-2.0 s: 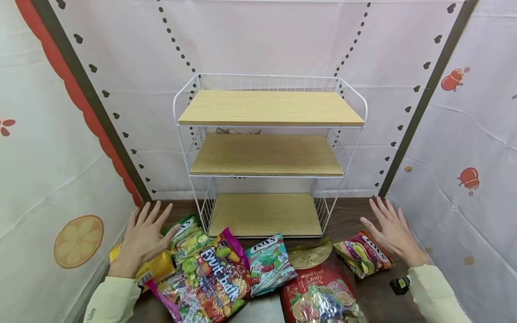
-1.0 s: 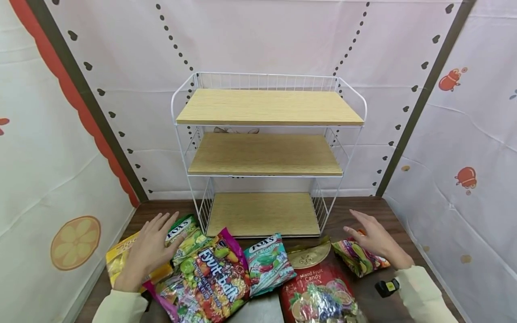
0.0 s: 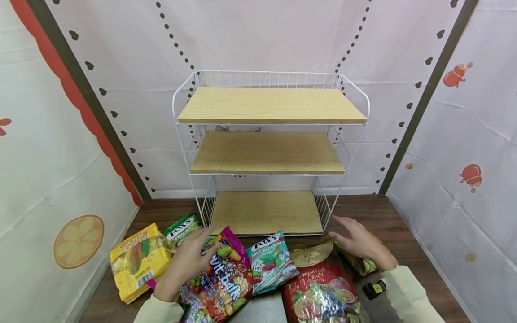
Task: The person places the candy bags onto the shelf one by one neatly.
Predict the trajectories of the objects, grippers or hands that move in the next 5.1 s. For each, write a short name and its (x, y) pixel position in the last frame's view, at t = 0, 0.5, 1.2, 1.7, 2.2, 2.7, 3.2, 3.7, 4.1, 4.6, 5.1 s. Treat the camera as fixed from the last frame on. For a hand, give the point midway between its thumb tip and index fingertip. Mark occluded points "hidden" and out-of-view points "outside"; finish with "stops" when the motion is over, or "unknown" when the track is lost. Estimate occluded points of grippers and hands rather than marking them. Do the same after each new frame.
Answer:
teal Fox's Mint Blossom candy bag: (271, 263) (271, 263) (271, 263) (271, 263) (271, 263) (271, 263) (271, 263) (271, 263) (272, 260) (276, 250) (274, 244)
left hand: (209, 233) (224, 239) (237, 250) (247, 254) (248, 263) (250, 263) (250, 264) (253, 263) (251, 252) (253, 246) (249, 240)
right hand: (320, 223) (311, 225) (300, 230) (290, 233) (285, 236) (279, 244) (274, 255) (273, 255) (274, 252) (279, 246) (277, 237)

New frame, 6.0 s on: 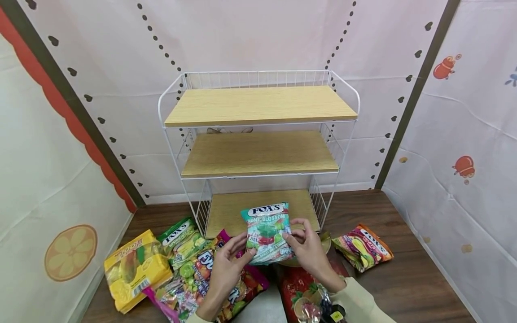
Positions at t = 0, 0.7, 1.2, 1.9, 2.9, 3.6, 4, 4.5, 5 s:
teal Fox's Mint Blossom candy bag: (267, 233) (262, 229) (257, 227) (255, 224) (249, 210) (240, 198) (236, 192) (232, 182) (228, 169)
left hand: (242, 238) (236, 237) (229, 236) (229, 236) (223, 225) (209, 218) (203, 213) (199, 205) (194, 193)
right hand: (276, 226) (271, 224) (263, 232) (263, 230) (261, 216) (253, 207) (251, 203) (251, 196) (249, 186)

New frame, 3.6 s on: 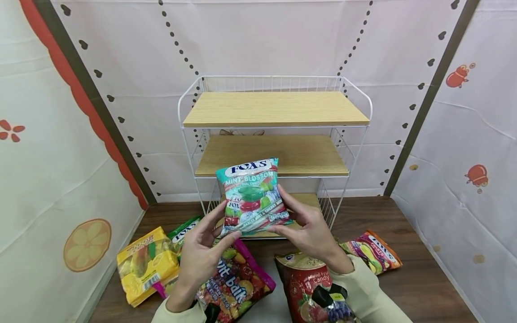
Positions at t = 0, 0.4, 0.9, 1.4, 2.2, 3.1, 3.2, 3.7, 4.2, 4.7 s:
teal Fox's Mint Blossom candy bag: (252, 197) (249, 191) (246, 181) (243, 169) (238, 148) (233, 129) (233, 128) (231, 121) stops
left hand: (222, 215) (217, 211) (214, 202) (209, 190) (203, 170) (197, 148) (197, 146) (196, 140) (198, 130) (194, 132)
right hand: (265, 207) (263, 203) (264, 196) (263, 185) (256, 166) (249, 143) (250, 141) (248, 133) (251, 128) (252, 135)

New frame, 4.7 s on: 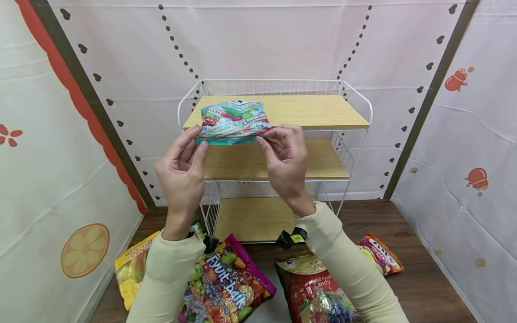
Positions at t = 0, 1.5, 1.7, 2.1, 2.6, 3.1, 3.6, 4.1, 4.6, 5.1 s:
teal Fox's Mint Blossom candy bag: (233, 122) (231, 113) (231, 113) (231, 111) stops
left hand: (194, 136) (198, 133) (199, 134) (201, 134) (203, 135) (203, 134) (204, 133) (203, 133) (199, 135) (203, 150)
right hand: (253, 139) (248, 133) (248, 134) (246, 134) (244, 132) (243, 131) (243, 132) (243, 131) (247, 134) (261, 148)

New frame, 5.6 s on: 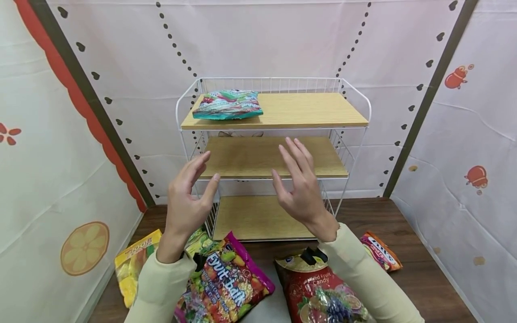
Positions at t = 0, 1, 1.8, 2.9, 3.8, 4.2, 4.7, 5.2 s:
left hand: (205, 165) (217, 184) (242, 199) (280, 213) (313, 226) (328, 233) (339, 240) (342, 241)
right hand: (266, 160) (288, 176) (324, 186) (361, 208) (390, 238) (394, 251) (396, 265) (384, 261)

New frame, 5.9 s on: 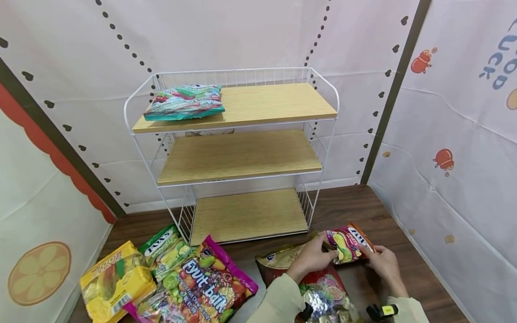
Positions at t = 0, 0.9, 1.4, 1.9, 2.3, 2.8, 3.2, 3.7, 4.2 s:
orange and magenta Fox's Fruits candy bag: (348, 244) (346, 237) (344, 234) (335, 236) (327, 238) (319, 240) (311, 239) (300, 236) (288, 225)
left hand: (322, 239) (324, 240) (315, 231) (303, 232) (298, 232) (294, 238) (291, 237) (284, 231) (271, 223)
right hand: (353, 245) (347, 233) (345, 227) (332, 226) (327, 228) (319, 228) (314, 225) (305, 224) (288, 233)

